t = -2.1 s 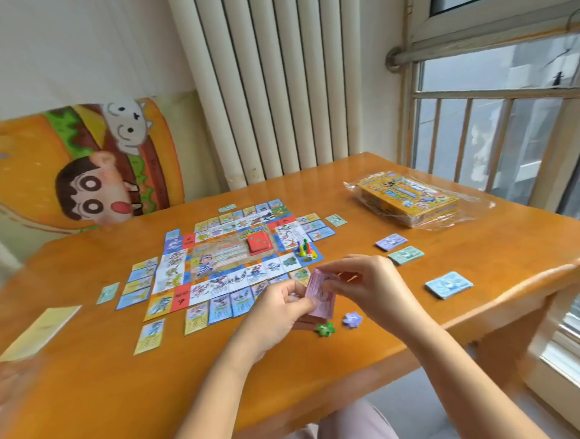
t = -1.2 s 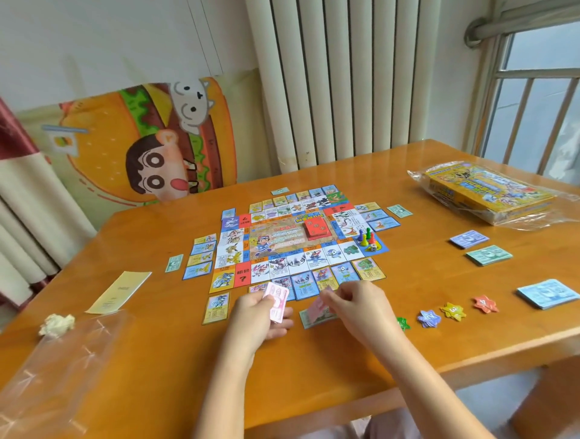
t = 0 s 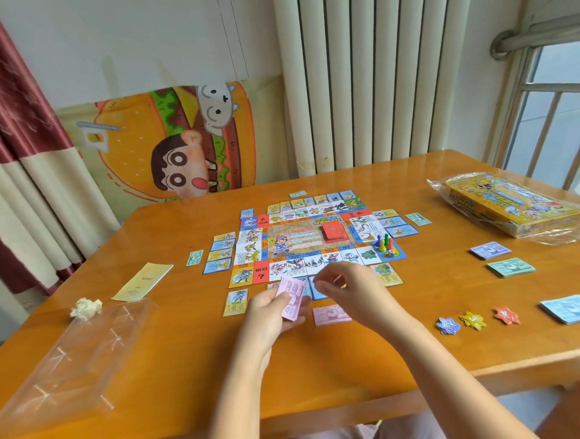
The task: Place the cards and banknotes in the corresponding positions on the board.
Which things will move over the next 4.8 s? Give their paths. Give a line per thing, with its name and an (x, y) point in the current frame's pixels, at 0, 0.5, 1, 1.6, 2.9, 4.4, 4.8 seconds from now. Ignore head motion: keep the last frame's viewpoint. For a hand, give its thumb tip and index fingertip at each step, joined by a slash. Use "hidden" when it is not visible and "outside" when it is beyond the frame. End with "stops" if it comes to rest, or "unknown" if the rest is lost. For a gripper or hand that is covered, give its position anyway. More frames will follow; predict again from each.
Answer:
stack of pink banknotes: (290, 298) (226, 262) (172, 254) (178, 263) (177, 259) (255, 179) (259, 181)
pink banknote: hidden (242, 258) (223, 211) (198, 252) (200, 261) (190, 261) (190, 261)
pink banknote: hidden hidden hidden hidden hidden (290, 165) (297, 181)
left hand: (286, 292)/(300, 286) (243, 260)/(238, 252) (175, 255)/(178, 245) (170, 262)/(178, 265) (171, 259)/(179, 258) (259, 182)/(263, 178) (259, 185)/(266, 181)
right hand: (317, 281)/(313, 281) (244, 262)/(254, 264) (219, 218)/(219, 217) (190, 239)/(198, 241) (194, 253)/(198, 250) (296, 171)/(295, 169) (299, 178)/(299, 177)

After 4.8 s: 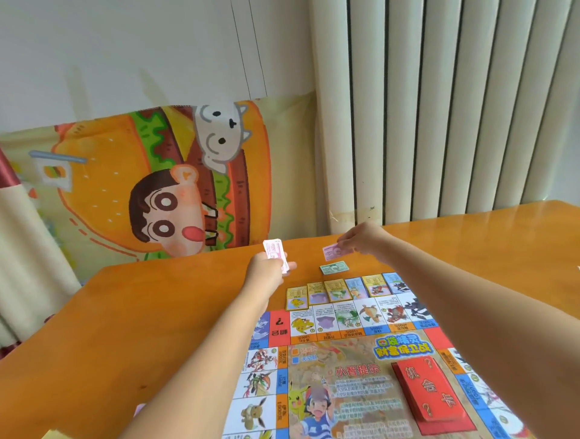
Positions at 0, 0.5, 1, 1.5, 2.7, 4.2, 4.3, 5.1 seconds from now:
stack of pink banknotes: (275, 255) (267, 260) (266, 259) (276, 262) (476, 332) outside outside hidden
pink banknote: (336, 251) (332, 265) (334, 270) (330, 271) (335, 271) stops
pink banknote: hidden hidden hidden hidden (551, 291) outside stops
left hand: (276, 263)/(287, 255) (268, 265)/(277, 258) (266, 265)/(276, 257) (278, 268)/(287, 262) (479, 321)/(517, 343) outside outside unknown
right hand: (338, 245)/(339, 243) (333, 258)/(334, 254) (336, 269)/(325, 258) (334, 274)/(323, 266) (526, 288)/(537, 294) outside outside unknown

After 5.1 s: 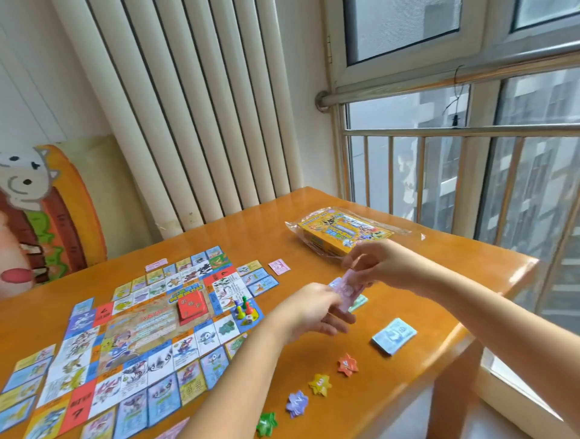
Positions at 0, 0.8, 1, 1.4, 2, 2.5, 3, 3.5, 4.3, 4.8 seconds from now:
stack of pink banknotes: (346, 288) (370, 317) stops
stack of blue banknotes: (394, 335) (394, 335) (394, 335) (397, 354) (371, 376) (254, 391) (164, 434) outside outside outside
left hand: (335, 305)/(348, 307) (348, 325)/(366, 320) (348, 325)/(367, 321) (355, 327)/(361, 313) (364, 365)/(380, 376) (245, 414)/(238, 394) (157, 437)/(163, 428) outside/(124, 437) outside outside
right hand: (345, 282)/(341, 270) (372, 307)/(369, 298) (384, 319)/(380, 316) (412, 383)/(391, 350) (395, 377)/(379, 371) (298, 382)/(255, 367) (166, 438)/(162, 429) (127, 426)/(138, 437) outside/(176, 409) outside/(161, 417)

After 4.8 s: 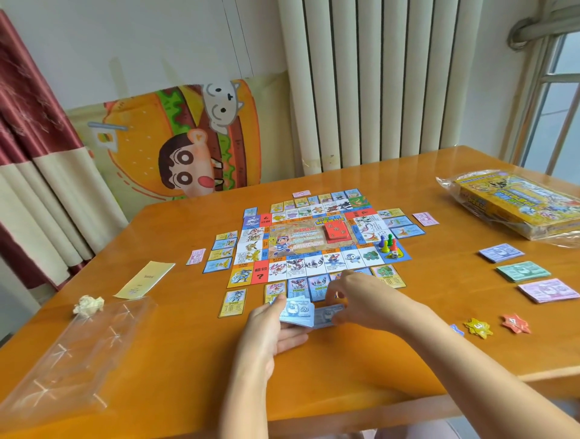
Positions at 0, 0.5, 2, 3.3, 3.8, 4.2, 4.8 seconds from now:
stack of blue banknotes: (297, 311) (274, 291) (191, 245) (176, 261) (210, 229) (247, 212) (282, 189)
blue banknote: hidden hidden (200, 222) (198, 258) stops
left hand: (287, 295)/(295, 303) (264, 266)/(277, 281) (192, 240)/(194, 241) (168, 264)/(178, 262) (202, 225)/(210, 228) (247, 203)/(250, 214) (291, 191)/(289, 188)
right hand: (328, 314)/(323, 297) (276, 284)/(245, 257) (196, 222)/(208, 222) (196, 258)/(202, 249) (210, 224)/(189, 217) (252, 208)/(228, 199) (283, 179)/(286, 175)

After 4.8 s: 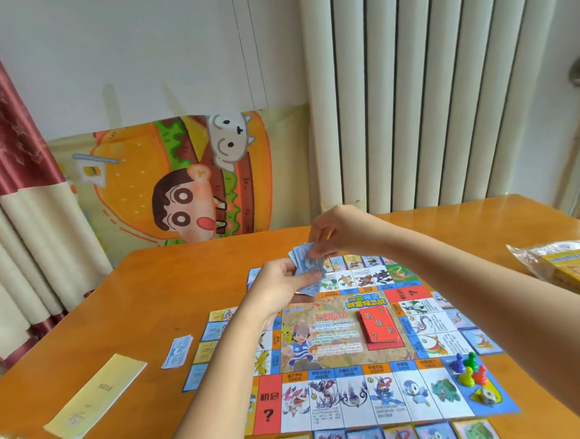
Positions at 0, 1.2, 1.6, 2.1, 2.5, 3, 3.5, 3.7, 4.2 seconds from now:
stack of blue banknotes: (306, 269) (286, 239) (281, 240) (279, 242) (281, 244) (287, 240) (360, 244) (419, 275) (533, 352)
left hand: (320, 275)/(318, 270) (289, 232)/(295, 245) (285, 234)/(291, 246) (283, 236)/(289, 248) (286, 238)/(292, 250) (290, 235)/(299, 245) (369, 241)/(373, 258) (430, 288)/(432, 299) (573, 373)/(555, 404)
right hand: (310, 256)/(313, 250) (324, 243)/(335, 243) (326, 247)/(328, 236) (328, 248)/(307, 252) (326, 248)/(307, 252) (329, 233)/(308, 236) (411, 231)/(391, 235) (452, 248)/(420, 238) (544, 356)/(533, 336)

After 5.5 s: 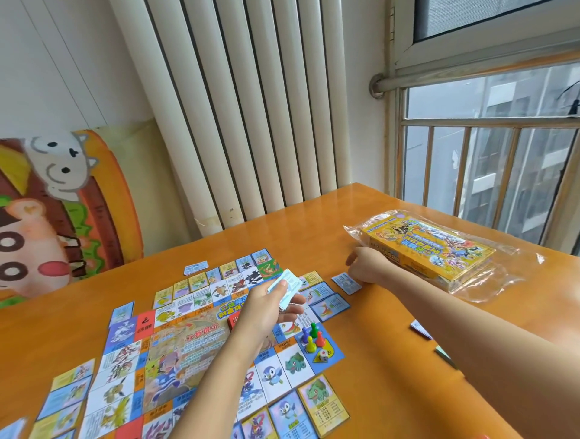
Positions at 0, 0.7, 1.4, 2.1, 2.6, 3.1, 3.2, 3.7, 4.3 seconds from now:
stack of blue banknotes: (285, 287) (327, 305) (392, 406) outside (553, 409) (536, 412) (538, 416) (528, 415) (540, 415)
left hand: (282, 281)/(295, 285) (321, 311)/(341, 306) (386, 391)/(402, 381) outside (483, 427)/(485, 418) (422, 414)/(415, 398) (421, 413)/(418, 401) (425, 410)/(419, 400) (410, 356)/(407, 357)
right hand: (358, 270)/(355, 268) (335, 296)/(320, 272) (404, 399)/(392, 360) outside (563, 390)/(558, 392) (538, 391)/(539, 393) (549, 393)/(549, 397) (534, 386)/(543, 375) (470, 274)/(479, 274)

